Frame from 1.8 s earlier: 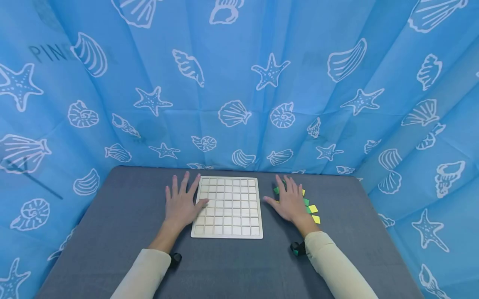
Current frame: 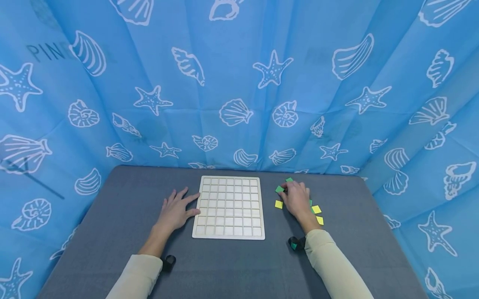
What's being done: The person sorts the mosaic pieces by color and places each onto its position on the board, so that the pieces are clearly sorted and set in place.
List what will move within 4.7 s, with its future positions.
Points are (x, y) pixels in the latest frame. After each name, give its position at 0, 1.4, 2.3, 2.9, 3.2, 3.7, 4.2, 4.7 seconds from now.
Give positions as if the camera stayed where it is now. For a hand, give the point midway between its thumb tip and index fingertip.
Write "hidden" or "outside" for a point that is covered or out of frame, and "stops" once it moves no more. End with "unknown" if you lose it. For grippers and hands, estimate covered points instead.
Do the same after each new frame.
green square tile: (279, 190) (264, 184) (244, 182) (230, 183) (221, 185) (210, 187) (205, 186) (205, 188)
right hand: (285, 190) (269, 182) (249, 180) (235, 181) (227, 183) (216, 184) (210, 185) (211, 188)

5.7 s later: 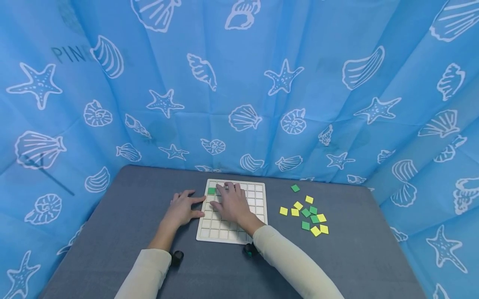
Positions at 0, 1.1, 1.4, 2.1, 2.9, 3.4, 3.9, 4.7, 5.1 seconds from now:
green square tile: (295, 188) (295, 188) (295, 188) (295, 188) (295, 188) (295, 188) (294, 190) (282, 190) (273, 191)
right hand: (218, 193) (236, 197) unknown

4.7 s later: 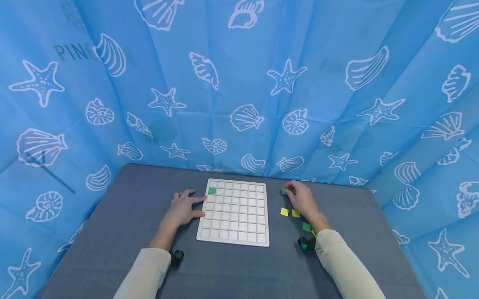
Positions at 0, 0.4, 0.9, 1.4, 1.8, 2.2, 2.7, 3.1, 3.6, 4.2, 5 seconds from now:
green square tile: (284, 191) (274, 192) (266, 192) (253, 190) (243, 189) (234, 190) (226, 190) (221, 190) stops
right hand: (290, 189) (280, 189) (271, 189) (258, 187) (248, 186) (240, 187) (232, 188) (227, 188) (226, 189) (225, 193) (231, 186)

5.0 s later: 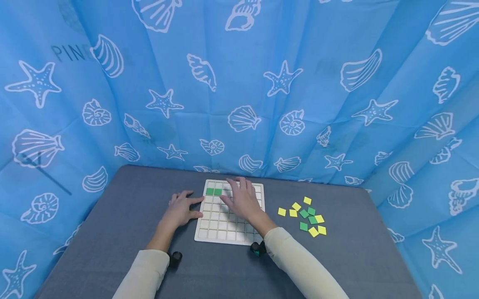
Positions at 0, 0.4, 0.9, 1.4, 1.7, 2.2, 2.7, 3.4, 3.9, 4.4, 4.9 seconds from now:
green square tile: (304, 213) (304, 213) (304, 213) (304, 213) (304, 213) (304, 213) (304, 213) (304, 213) (304, 215) (304, 211) (296, 207)
right hand: (229, 187) (234, 193) (240, 198) (253, 201) (263, 201) (280, 204) (298, 206) (307, 211) (308, 215) (308, 212) (301, 205)

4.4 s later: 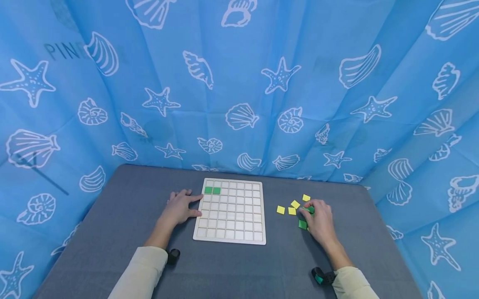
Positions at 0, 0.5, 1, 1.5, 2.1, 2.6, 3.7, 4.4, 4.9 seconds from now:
green square tile: (302, 209) (295, 206) (282, 199) (269, 195) (252, 192) (241, 191) (225, 190) stops
right hand: (307, 210) (299, 203) (287, 198) (274, 194) (258, 189) (246, 189) (230, 188) (229, 190) (228, 194)

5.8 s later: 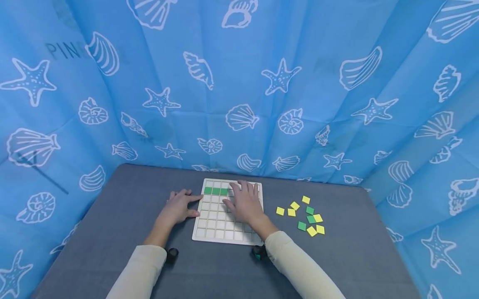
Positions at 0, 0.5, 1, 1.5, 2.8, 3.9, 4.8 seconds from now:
green square tile: (302, 226) (302, 226) (302, 226) (302, 226) (302, 226) (303, 225) (295, 217)
right hand: (232, 191) (240, 193) (249, 195) unknown

